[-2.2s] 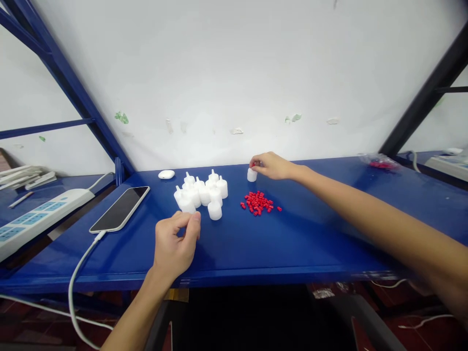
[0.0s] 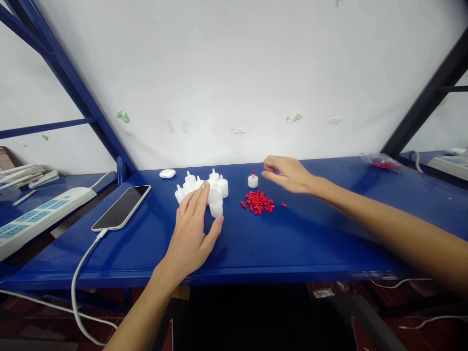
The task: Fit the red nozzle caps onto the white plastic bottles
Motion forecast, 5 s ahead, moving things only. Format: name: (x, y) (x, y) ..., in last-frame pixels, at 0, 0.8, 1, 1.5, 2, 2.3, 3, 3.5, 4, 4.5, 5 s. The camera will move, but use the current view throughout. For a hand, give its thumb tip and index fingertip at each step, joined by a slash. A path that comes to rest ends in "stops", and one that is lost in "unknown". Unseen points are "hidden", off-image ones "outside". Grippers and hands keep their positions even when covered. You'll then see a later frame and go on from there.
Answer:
white plastic bottle with red cap: (253, 180) (241, 187) (233, 198) (241, 236) (241, 236) (241, 236) (241, 236) hidden hidden hidden hidden
white plastic bottle: (214, 198) (221, 208) (223, 211) (227, 217) (225, 227) (209, 242) (222, 221) (228, 225) (233, 234) (223, 221) (225, 224)
left hand: (221, 216)/(212, 183) (220, 231)/(229, 230) (228, 235)/(235, 234) (230, 235)/(229, 217) (230, 233)/(232, 229) (223, 232)/(218, 241) (227, 229)/(234, 226) (229, 237)/(235, 227) (234, 238)/(240, 235) (210, 223)/(219, 215) (225, 226)/(232, 218)
right hand: (262, 174)/(269, 176) (243, 181)/(242, 181) (235, 192)/(234, 192) (239, 212)/(234, 212) (231, 220)/(232, 219) (252, 190)/(249, 188) (258, 192)/(259, 195) (237, 220)/(234, 220) (233, 228)/(236, 224) (259, 182)/(265, 188) (254, 194)/(269, 198)

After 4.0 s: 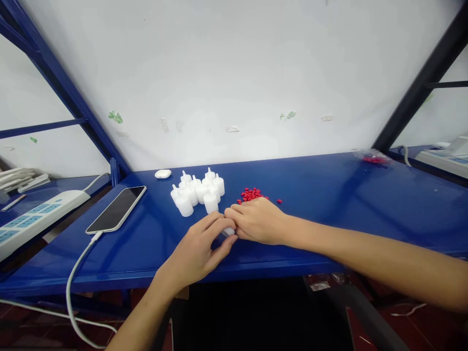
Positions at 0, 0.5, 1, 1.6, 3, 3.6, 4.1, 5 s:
white plastic bottle: (229, 231) (219, 219) (221, 222) (215, 224) hidden hidden hidden hidden
white plastic bottle: (211, 203) (211, 203) (211, 203) (211, 203) (208, 203) (204, 210) (237, 201) (281, 171)
left hand: (231, 235)/(236, 232) (206, 221)/(215, 213) (222, 224)/(228, 216) (221, 226)/(219, 225) (169, 214)/(181, 217) (173, 217)/(184, 222) (185, 217)/(193, 224) (276, 194)/(275, 195)
right hand: (229, 226)/(233, 222) (254, 180)/(260, 186) (250, 192)/(265, 196) (250, 190)/(267, 196) (218, 218)/(207, 215) (208, 220)/(195, 202) (233, 218)/(224, 214) (272, 173)/(272, 174)

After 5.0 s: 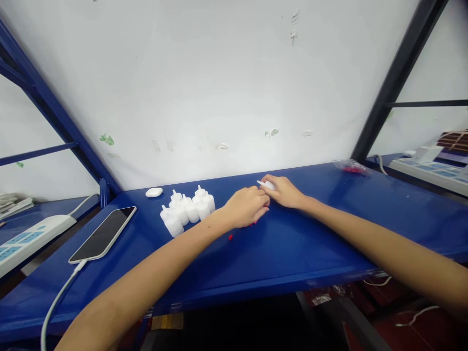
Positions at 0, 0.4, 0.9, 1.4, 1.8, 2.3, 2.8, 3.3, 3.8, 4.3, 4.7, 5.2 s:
white plastic bottle: (268, 186) (257, 199) (258, 207) (258, 206) (257, 202) (263, 192) (266, 189) (256, 184) (257, 197) (256, 197) (261, 193) (264, 194)
small red nozzle cap: hidden hidden hidden hidden hidden (257, 182) (259, 174) (251, 173) (247, 186) (250, 182) (253, 179) (241, 181)
left hand: (265, 209)/(264, 210) (245, 194)/(246, 192) (246, 206)/(246, 190) (249, 207)/(246, 193) (250, 199)/(242, 186) (233, 179)/(227, 195) (233, 181)/(228, 194) (237, 188)/(233, 202) (233, 188)/(220, 201) (245, 196)/(250, 187) (254, 189)/(260, 188) (247, 191)/(250, 193)
right hand: (260, 188)/(261, 188) (252, 203)/(243, 186) (253, 210)/(239, 203) (254, 212)/(237, 201) (251, 210)/(240, 199) (257, 188)/(252, 183) (261, 179)/(257, 176) (252, 185)/(248, 182) (251, 201)/(247, 194) (249, 200)/(246, 197) (253, 194)/(251, 189) (259, 196)/(256, 194)

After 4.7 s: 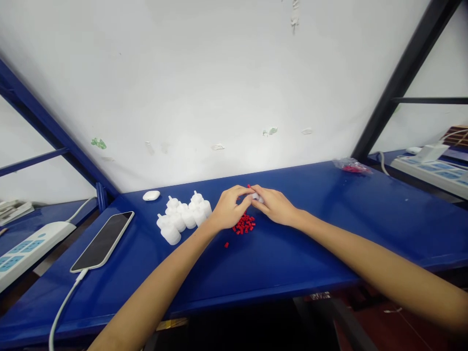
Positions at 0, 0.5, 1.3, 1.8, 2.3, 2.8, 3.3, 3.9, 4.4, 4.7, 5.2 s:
white plastic bottle: (258, 199) (261, 199) (259, 204) (260, 204) (258, 201) (259, 202) (260, 200) (263, 199) (263, 196) (268, 196) (261, 196)
small red nozzle cap: (249, 186) (238, 185) (236, 190) (236, 190) (236, 190) (236, 190) (236, 190) (235, 181) (236, 184) stops
left hand: (251, 196)/(257, 195) (245, 195)/(247, 197) (242, 206)/(240, 211) (241, 206)/(242, 208) (250, 195)/(250, 199) (247, 205)/(251, 198) (248, 205)/(261, 200) (237, 194)/(241, 183) (239, 197)/(243, 190) (244, 209)/(246, 212) (245, 210)/(246, 212)
right hand: (250, 200)/(248, 194) (256, 201)/(253, 198) (257, 204)/(254, 208) (257, 205)/(245, 198) (253, 203)/(246, 193) (252, 195)/(252, 199) (252, 196)/(250, 190) (250, 206)/(251, 199) (261, 202)/(254, 194) (259, 197)/(265, 199) (255, 199)/(256, 199)

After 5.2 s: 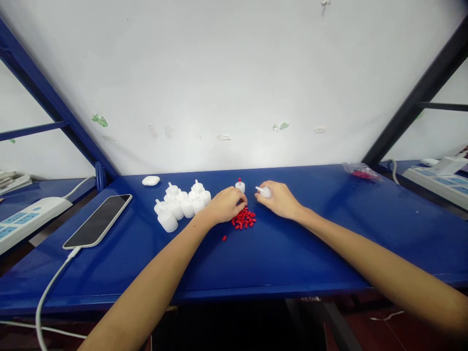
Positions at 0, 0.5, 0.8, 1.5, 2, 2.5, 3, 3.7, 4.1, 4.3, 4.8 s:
white plastic bottle: (265, 192) (263, 193) (262, 195) (265, 202) (274, 202) (271, 196) (268, 196) (271, 197) (269, 197) (271, 194) (261, 200)
small red nozzle cap: (240, 179) (240, 179) (240, 179) (240, 179) (240, 179) (237, 168) (239, 176) stops
left hand: (246, 204)/(247, 207) (249, 196)/(252, 196) (257, 187)/(255, 186) (265, 191)/(264, 189) (272, 216)/(279, 197) (240, 189)/(245, 172) (242, 190)/(245, 180) (246, 204)/(248, 209) (250, 208)/(250, 212) (250, 206)/(249, 209) (262, 186)/(259, 191)
right hand: (257, 195)/(259, 195) (255, 196)/(252, 188) (253, 195)/(255, 199) (259, 184)/(260, 205) (266, 181)/(270, 199) (270, 174)/(262, 187) (263, 190)/(258, 187) (262, 190)/(261, 190) (260, 188)/(265, 198) (265, 182)/(264, 195) (259, 180)/(255, 201)

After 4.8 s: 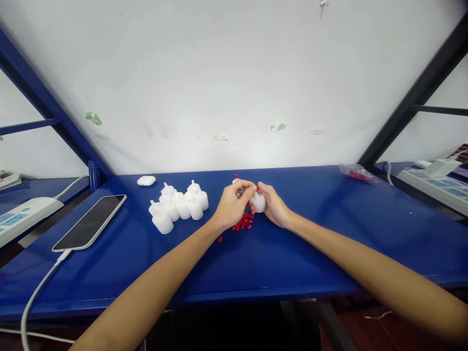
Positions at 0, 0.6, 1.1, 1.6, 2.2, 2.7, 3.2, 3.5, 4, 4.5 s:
white plastic bottle: (258, 202) (265, 203) (261, 203) (262, 200) hidden hidden hidden (275, 206) (275, 199) (271, 208)
left hand: (259, 187)/(257, 192) (259, 196)/(260, 187) (256, 196)/(258, 196) (254, 196)/(257, 194) (255, 199)/(259, 195) (259, 205)/(249, 209) (242, 195)/(238, 197) (243, 192)/(236, 199) (252, 201)/(242, 211) (259, 202)/(261, 198)
right hand: (256, 181)/(252, 203) (255, 187)/(260, 202) (253, 184)/(258, 206) (260, 188)/(259, 204) (253, 196)/(258, 206) (257, 196)/(264, 207) (256, 188)/(258, 196) (265, 215)/(278, 217) (267, 207)/(267, 208) (257, 197)/(261, 201)

